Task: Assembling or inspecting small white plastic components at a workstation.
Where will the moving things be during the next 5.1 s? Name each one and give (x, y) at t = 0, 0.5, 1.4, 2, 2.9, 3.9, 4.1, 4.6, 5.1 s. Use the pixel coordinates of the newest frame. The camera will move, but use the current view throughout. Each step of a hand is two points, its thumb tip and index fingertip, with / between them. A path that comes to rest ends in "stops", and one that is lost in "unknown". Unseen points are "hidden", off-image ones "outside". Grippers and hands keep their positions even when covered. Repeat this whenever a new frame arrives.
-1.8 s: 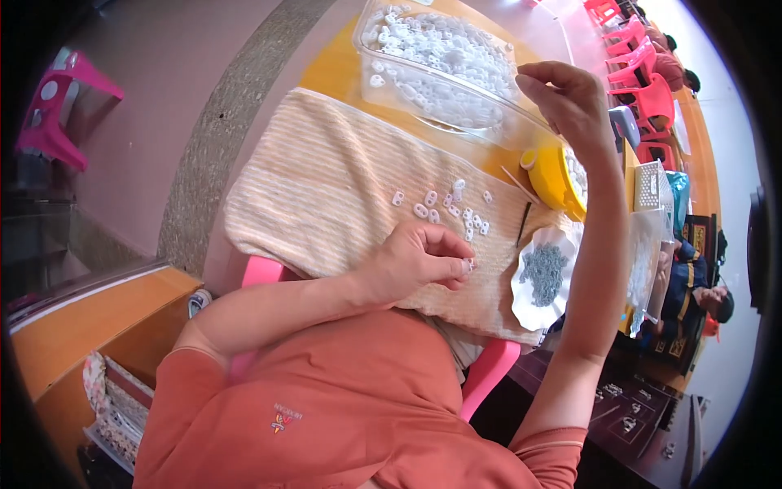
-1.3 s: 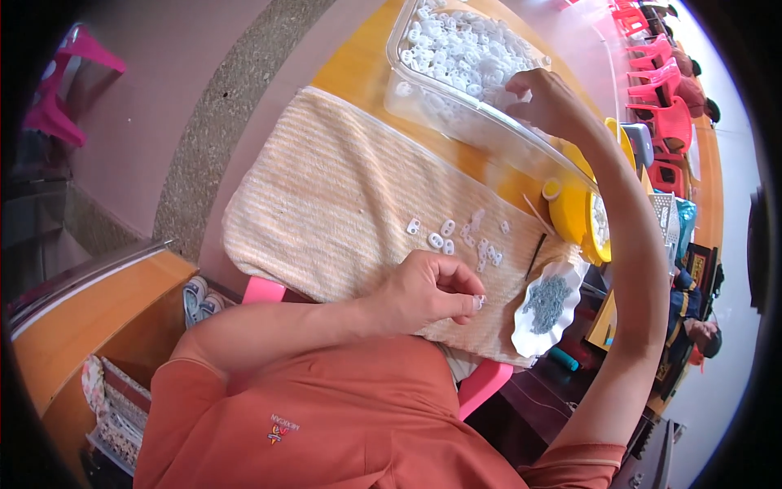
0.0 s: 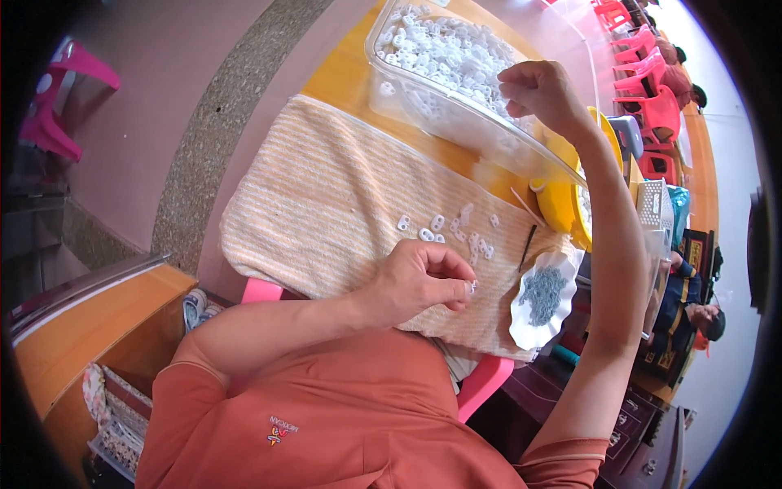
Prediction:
white oval two-hole plastic housing: hidden hidden (522, 242) (477, 271) (482, 279) (479, 281) stops
left hand: (470, 288)/(470, 285) (467, 286)/(468, 280) (464, 274)/(468, 268) (465, 281)/(470, 276) (462, 285)/(466, 280) stops
right hand: (504, 88)/(504, 91) (541, 102)/(531, 87) (526, 251)/(528, 238) (478, 283)/(482, 257) (481, 290)/(486, 265) (477, 291)/(483, 264) (477, 292)/(484, 264) (474, 293)/(479, 267) (474, 296)/(478, 269)

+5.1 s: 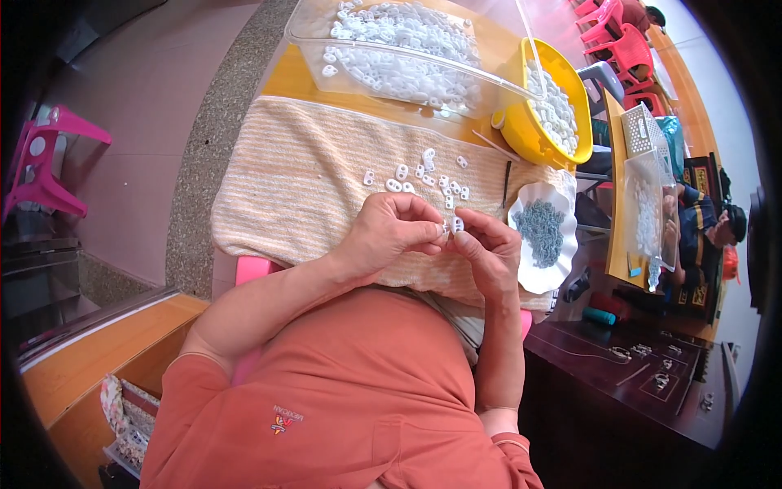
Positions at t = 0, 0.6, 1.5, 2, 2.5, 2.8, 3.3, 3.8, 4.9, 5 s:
small white plastic insert: (444, 228) (445, 229) (441, 230) (442, 231) (444, 232) (444, 234) (446, 236) (452, 237) stops
white oval two-hole plastic housing: (458, 225) (457, 228) (450, 233) (449, 235) (450, 236) (451, 236) (454, 239) stops
right hand: (457, 237)/(457, 211) (455, 239)/(455, 216) (450, 246)/(448, 220) (450, 247)/(449, 220) (451, 246)/(451, 221) (452, 248)/(451, 222) (453, 250)/(453, 225) (456, 251)/(457, 224) (449, 258)/(454, 230) (447, 256)/(453, 228)

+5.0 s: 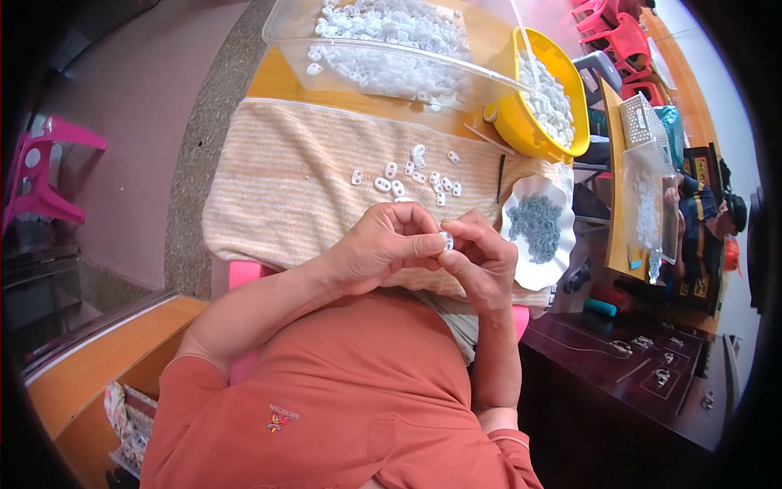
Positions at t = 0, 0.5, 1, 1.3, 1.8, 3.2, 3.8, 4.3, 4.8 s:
small white plastic insert: (444, 241) (446, 242) (445, 249) (445, 247) (459, 231) hidden hidden hidden hidden
white oval two-hole plastic housing: (448, 241) (448, 242) (448, 249) (447, 247) (463, 231) hidden hidden hidden hidden
left hand: (438, 238)/(438, 240) (438, 237)/(437, 240) (439, 248)/(436, 250) (437, 243)/(436, 247) (436, 232)/(437, 236) (407, 186)/(408, 182) (378, 158)/(378, 153) (375, 156)/(373, 148) (385, 162)/(387, 158)
right hand: (438, 256)/(444, 226) (435, 255)/(443, 228) (434, 262)/(444, 235) (434, 262)/(444, 237) (453, 243)/(463, 219) (451, 201)/(453, 185) (451, 191)/(456, 177) (411, 211)/(415, 202) (438, 207)/(443, 196)

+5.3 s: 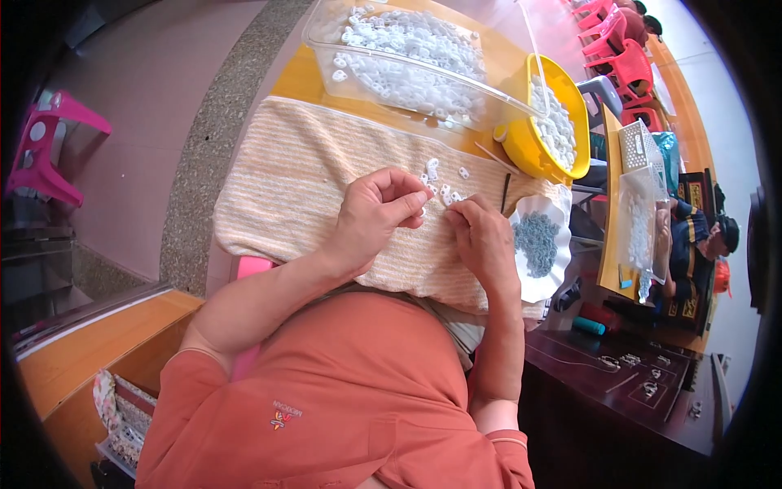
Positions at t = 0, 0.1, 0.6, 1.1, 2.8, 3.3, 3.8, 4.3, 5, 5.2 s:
small white plastic insert: hidden hidden (448, 215) (447, 223) hidden (452, 237) hidden hidden (460, 250) (458, 248)
tiny gray metal spring: hidden hidden hidden hidden hidden hidden hidden (535, 253) (464, 241) (459, 241)
left hand: (422, 197)/(424, 191) (425, 200)/(426, 193) (432, 209)/(432, 204) (440, 219)/(443, 214) unknown
right hand: (455, 217)/(457, 212) (456, 218)/(458, 213) (455, 220)/(461, 213) (446, 229)/(449, 218) (519, 252)/(523, 244) (520, 251)/(523, 243) (523, 252)/(525, 246) (531, 249)/(533, 243) (470, 245)/(474, 236) (464, 246)/(469, 236)

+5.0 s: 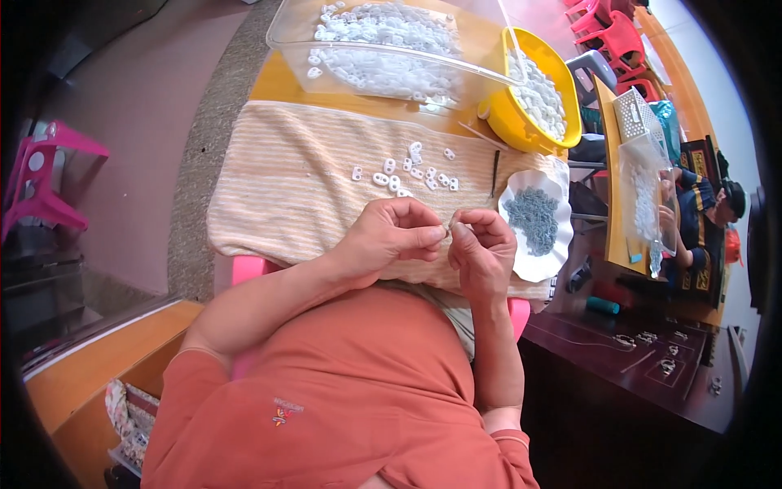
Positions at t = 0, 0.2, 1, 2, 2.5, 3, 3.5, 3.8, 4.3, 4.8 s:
small white plastic insert: (445, 230) (442, 227) (438, 232) (432, 219) (438, 221) stops
tiny gray metal spring: (453, 221) (447, 223) (440, 230) stops
left hand: (438, 231)/(439, 227) (436, 228)/(435, 225) (437, 234)/(432, 229) (429, 223)/(424, 220) (433, 227)/(435, 220) (430, 223)/(436, 213) (430, 224)/(437, 215) stops
right hand: (460, 225)/(463, 216) (453, 227)/(458, 216) (448, 229)/(444, 229) (454, 216)/(450, 207) (446, 227)/(444, 225) (450, 222)/(444, 221) (447, 225)/(444, 223) (442, 227)/(442, 226) (444, 227)/(442, 226) (448, 226)/(445, 223)

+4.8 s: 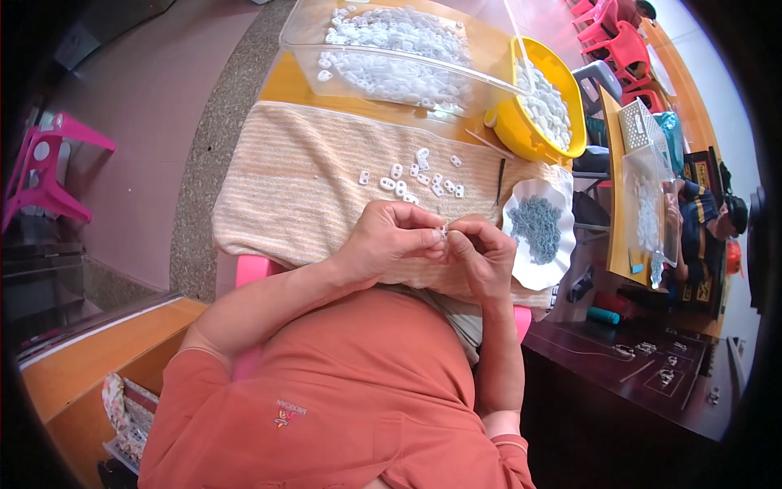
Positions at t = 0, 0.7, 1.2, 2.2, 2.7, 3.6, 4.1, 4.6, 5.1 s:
small white plastic insert: (444, 231) (443, 230) (394, 154) (421, 190) (424, 196) (431, 206) stops
white oval two-hole plastic housing: (411, 198) (411, 198) (420, 202) (438, 211) (436, 214) (439, 214) (438, 216) (440, 221) (438, 225)
left hand: (437, 234)/(443, 228) (433, 230)/(441, 223) (383, 158)/(390, 147) (411, 190)/(416, 182) unknown
right hand: (454, 233)/(451, 230) (457, 231)/(454, 228) (416, 203)/(415, 187) (441, 219)/(440, 204) (438, 225)/(436, 208) (443, 221)/(440, 208) (436, 225)/(434, 209) (440, 232)/(438, 212) (439, 235)/(433, 214)

